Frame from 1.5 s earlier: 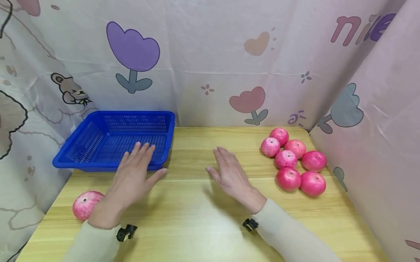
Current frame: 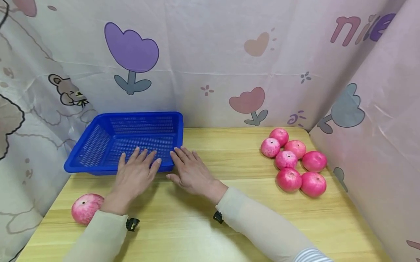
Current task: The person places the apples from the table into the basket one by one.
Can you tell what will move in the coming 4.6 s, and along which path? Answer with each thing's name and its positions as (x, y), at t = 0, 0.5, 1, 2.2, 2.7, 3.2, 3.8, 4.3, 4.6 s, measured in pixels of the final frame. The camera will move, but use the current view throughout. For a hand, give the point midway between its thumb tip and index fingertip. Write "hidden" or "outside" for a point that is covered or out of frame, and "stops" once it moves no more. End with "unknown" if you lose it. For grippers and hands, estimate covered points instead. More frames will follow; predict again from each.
blue plastic basket: (129, 143) (140, 144) (151, 143) (193, 146) (200, 149) stops
left hand: (152, 156) (165, 157) (161, 158) (147, 159) (155, 163) stops
right hand: (164, 164) (174, 164) (186, 163) (228, 166) (237, 166) (234, 161) (232, 161) unknown

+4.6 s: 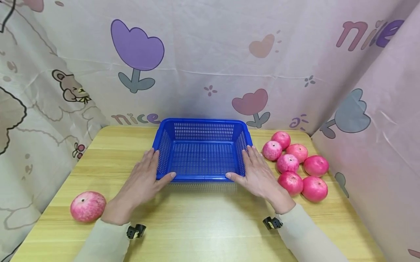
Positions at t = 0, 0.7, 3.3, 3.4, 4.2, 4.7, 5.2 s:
pink streaked apple: (89, 207) (89, 207) (106, 189) (109, 183) (145, 143) (168, 138) (175, 138)
left hand: (159, 162) (156, 163) (102, 184) (103, 181) (140, 141) (163, 138) (172, 139)

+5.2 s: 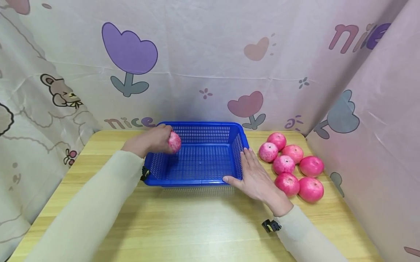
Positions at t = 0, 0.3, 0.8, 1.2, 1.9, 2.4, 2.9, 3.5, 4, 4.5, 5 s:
left hand: (168, 143) (171, 140) (173, 137) (174, 137) (174, 140) (174, 140) (172, 141) (171, 142) (169, 142) (168, 136) (161, 138)

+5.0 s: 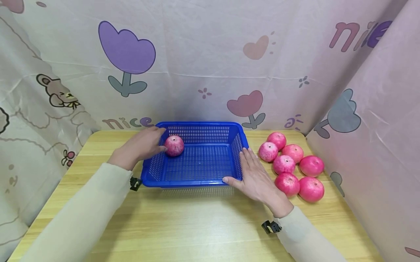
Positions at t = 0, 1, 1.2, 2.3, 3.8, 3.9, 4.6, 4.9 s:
left hand: (160, 138) (158, 164) (158, 166) (159, 168) unknown

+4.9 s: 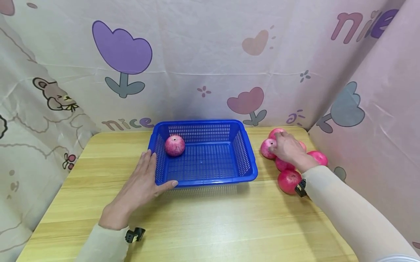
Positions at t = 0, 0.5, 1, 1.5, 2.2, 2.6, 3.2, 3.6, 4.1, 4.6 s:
pink streaked apple: (270, 149) (269, 149) (269, 149) (268, 146) (262, 131) (239, 126) (211, 126) (205, 137) (204, 142) (202, 145)
right hand: (271, 141) (266, 144) (265, 147) (265, 144) (259, 130) (236, 125) (206, 127) (198, 136) (196, 138) (195, 140)

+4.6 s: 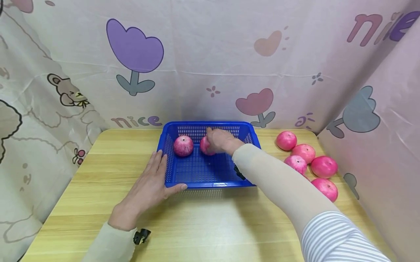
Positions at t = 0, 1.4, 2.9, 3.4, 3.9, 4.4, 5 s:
right hand: (202, 140) (201, 142) (248, 130) (269, 134) (274, 139) (282, 141) (290, 161)

